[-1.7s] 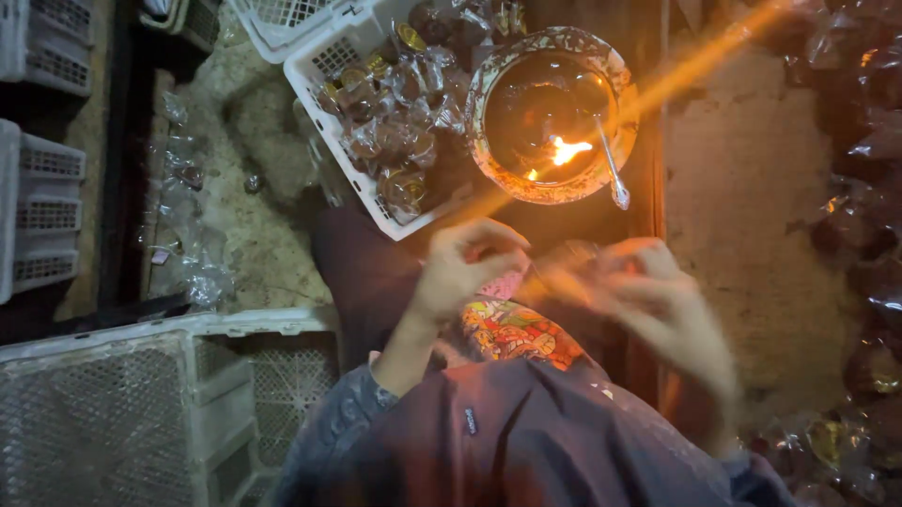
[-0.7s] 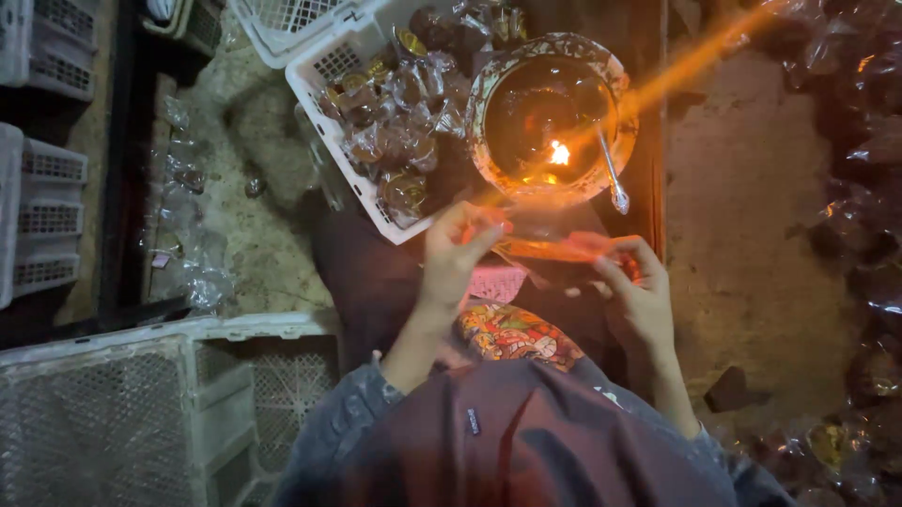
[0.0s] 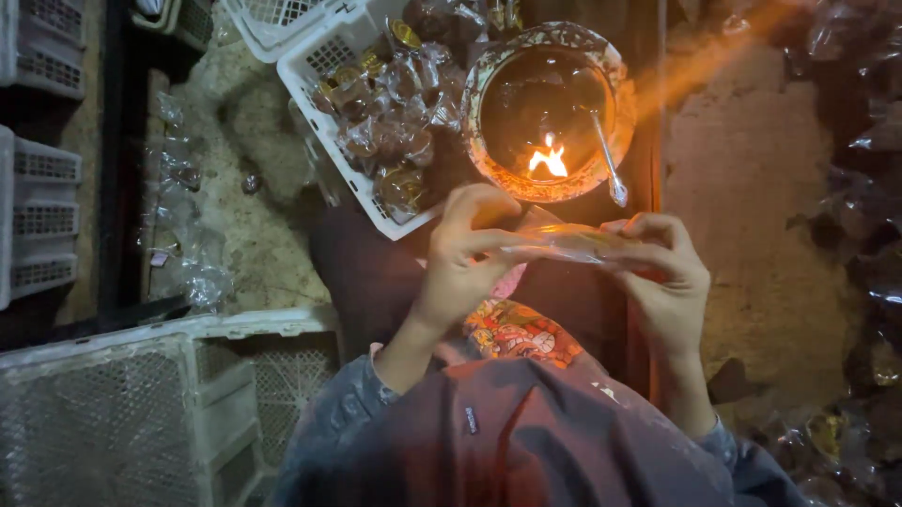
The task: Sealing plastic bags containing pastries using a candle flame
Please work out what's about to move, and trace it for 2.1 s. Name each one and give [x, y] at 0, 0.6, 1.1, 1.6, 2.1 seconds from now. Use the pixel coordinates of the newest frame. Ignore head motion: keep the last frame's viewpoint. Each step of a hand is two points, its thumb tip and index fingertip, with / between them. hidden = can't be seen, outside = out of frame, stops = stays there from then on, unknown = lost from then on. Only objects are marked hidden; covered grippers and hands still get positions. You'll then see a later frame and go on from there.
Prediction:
clear plastic pastry bag: [567, 245] [600, 272] [556, 262] [552, 193] [553, 241]
left hand: [541, 248]/[534, 242] [548, 312]/[551, 267] [551, 275]/[558, 232] [539, 264]/[547, 256] [542, 244]/[537, 222]
right hand: [592, 263]/[609, 256] [647, 237]/[688, 244] [567, 271]/[559, 273] [550, 175]/[555, 189] [563, 235]/[575, 269]

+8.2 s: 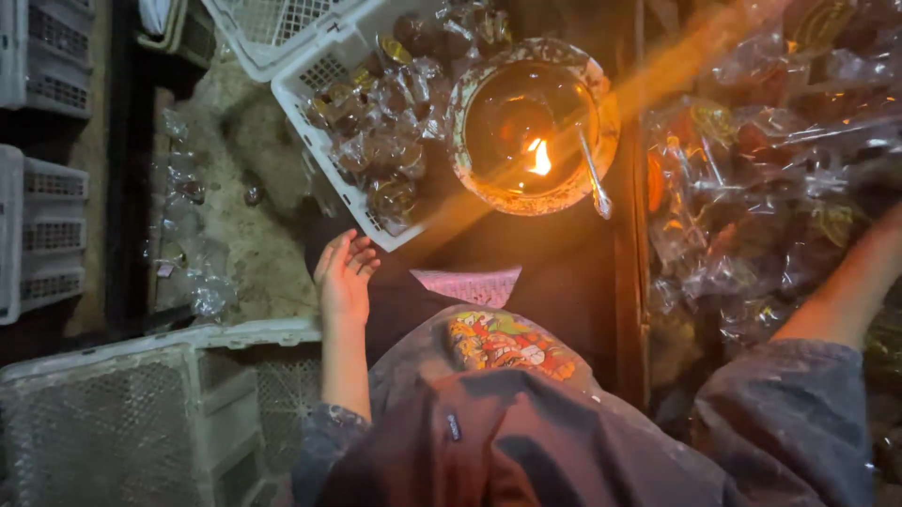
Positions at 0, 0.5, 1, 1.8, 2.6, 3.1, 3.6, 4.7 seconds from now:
clear plastic pastry bag: hidden hidden hidden [520, 246] [510, 279] [514, 268] [543, 239] hidden
left hand: [346, 238]/[352, 233] [347, 237]/[353, 233] [364, 236]/[370, 231] [514, 238]/[511, 235] [511, 254]/[498, 273] [446, 217]/[436, 229] [522, 231]/[525, 231] [574, 309]/[564, 232]

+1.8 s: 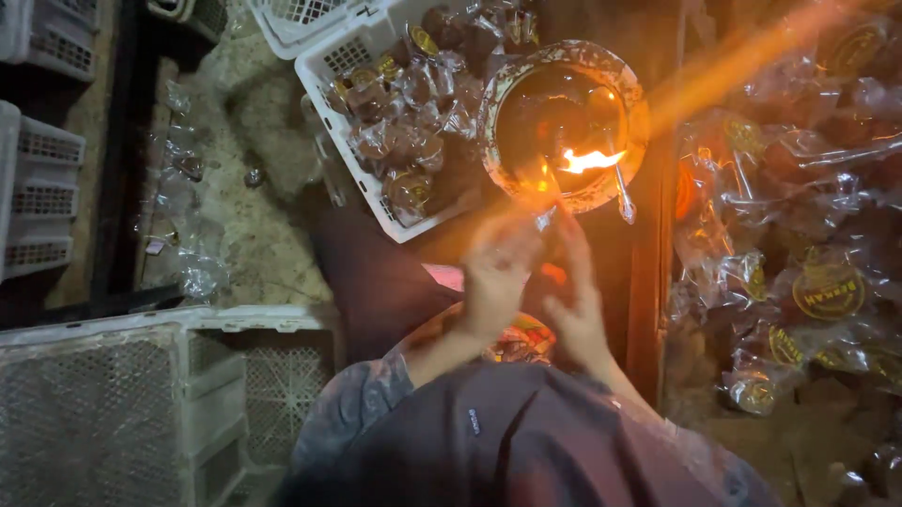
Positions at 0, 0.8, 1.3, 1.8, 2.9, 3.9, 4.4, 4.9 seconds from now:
clear plastic pastry bag: [544, 246] [528, 279] [528, 269] [558, 242] hidden hidden hidden hidden
clear plastic pastry bag: hidden hidden hidden hidden [588, 282] [520, 285] [554, 223] [555, 259]
left hand: [542, 237]/[538, 234] [534, 254]/[518, 272] [463, 213]/[453, 224] [539, 232]/[539, 233] [595, 312]/[591, 235] [496, 221]/[478, 225] [536, 226]/[539, 227] [543, 264]/[529, 236]
right hand: [533, 292]/[575, 229] [531, 272]/[535, 268] [528, 260]/[530, 259] [567, 213]/[581, 237] [638, 301]/[623, 297] [530, 273]/[535, 270] [567, 188]/[599, 192] [588, 214]/[621, 198]

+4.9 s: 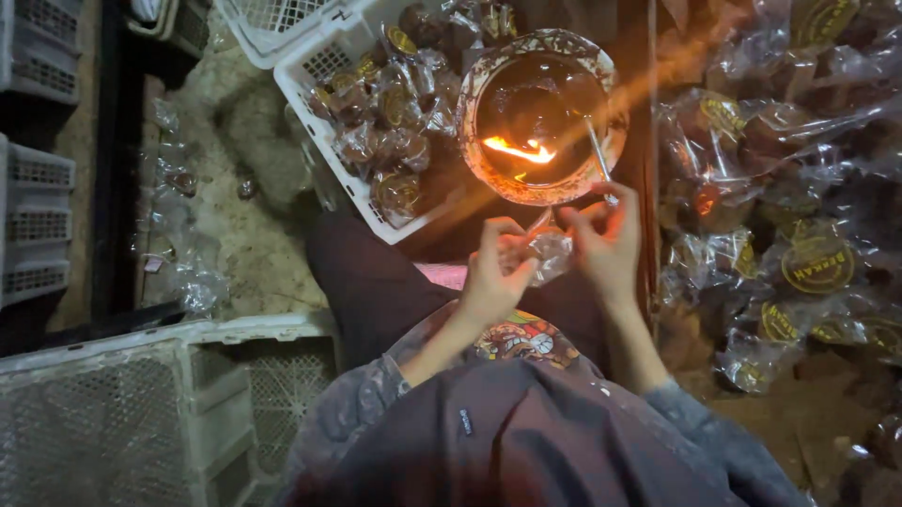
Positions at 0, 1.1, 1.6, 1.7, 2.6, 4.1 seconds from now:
clear plastic pastry bag: hidden [551, 260] [544, 252] [546, 256] [547, 259] [535, 232]
left hand: [532, 260]/[516, 232] [546, 236]/[545, 235] [520, 241]/[523, 240] [510, 249]/[520, 245] [534, 250]/[528, 258] [516, 233]/[486, 190]
right hand: [573, 206]/[605, 189] [550, 267]/[568, 234] [593, 245]/[584, 233] [577, 262]/[568, 225] [561, 246]/[572, 243] [581, 195]/[591, 193]

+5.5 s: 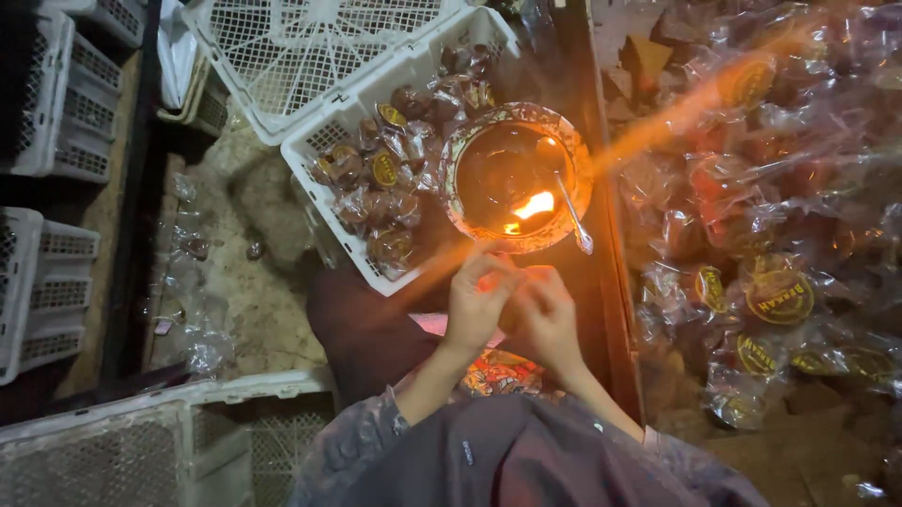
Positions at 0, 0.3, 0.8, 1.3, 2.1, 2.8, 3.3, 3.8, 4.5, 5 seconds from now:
clear plastic pastry bag: [510, 293] [503, 300] [523, 262] [517, 266] hidden hidden hidden hidden hidden hidden
clear plastic pastry bag: hidden hidden hidden hidden [581, 266] [522, 290] [526, 257] [521, 276] hidden hidden
clear plastic pastry bag: hidden hidden hidden hidden hidden [754, 211] [754, 211] [754, 211] [743, 213] [550, 255]
left hand: [525, 268]/[517, 274] [508, 255]/[488, 255] [506, 258]/[515, 267] [520, 284]/[499, 264] [565, 279]/[549, 244] [521, 254]/[517, 254] [460, 240]/[449, 234] [524, 280]/[507, 253] [452, 219]/[438, 180] [544, 261]/[543, 229]
right hand: [514, 283]/[516, 285] [499, 277]/[502, 282] [525, 236]/[540, 257] [555, 235]/[563, 224] [604, 266]/[607, 244] [530, 275]/[530, 260] [528, 245]/[537, 245] [525, 262]/[540, 277] [778, 223]/[755, 204] [616, 254]/[618, 225]

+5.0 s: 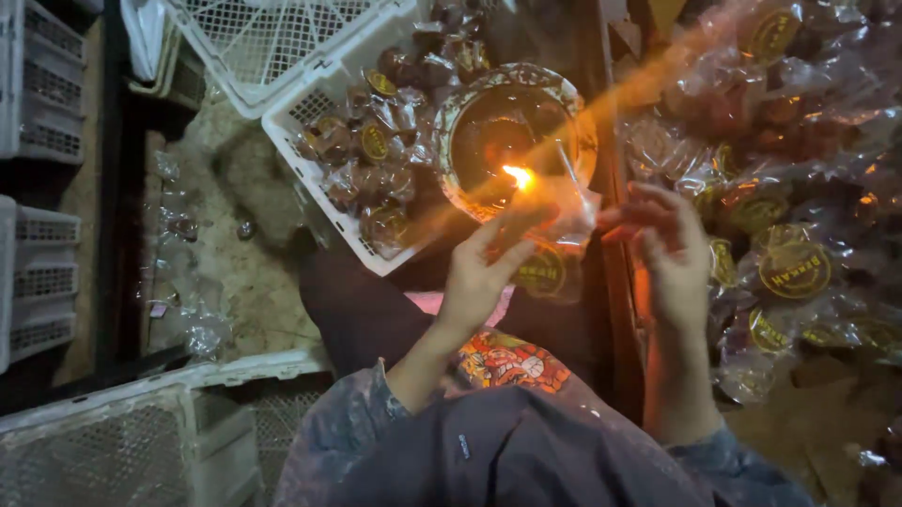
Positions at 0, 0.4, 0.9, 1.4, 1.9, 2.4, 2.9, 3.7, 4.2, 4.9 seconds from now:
clear plastic pastry bag: [552, 239] [540, 259] [530, 292] [542, 275] [537, 286] [520, 293] [522, 249] [524, 268] hidden hidden
clear plastic pastry bag: hidden hidden [652, 151] [652, 151] [652, 151] [652, 151] [652, 151] [652, 151] [649, 150] [528, 274]
left hand: [546, 244]/[544, 210] [533, 254]/[519, 236] [522, 268]/[517, 266] [515, 253]/[513, 255] [543, 257]/[540, 267] [534, 263]/[525, 260] [457, 463]/[522, 441] [518, 297]/[492, 228] [384, 220]/[328, 169] [513, 248]/[511, 250]
right hand: [623, 235]/[625, 202] [560, 256]/[576, 224] [549, 313]/[546, 293] [569, 266]/[617, 229] [577, 260]/[567, 248] [511, 296]/[520, 293] [530, 218]/[529, 226] [514, 260]/[543, 250] [641, 184]/[650, 157] [562, 263]/[568, 251]

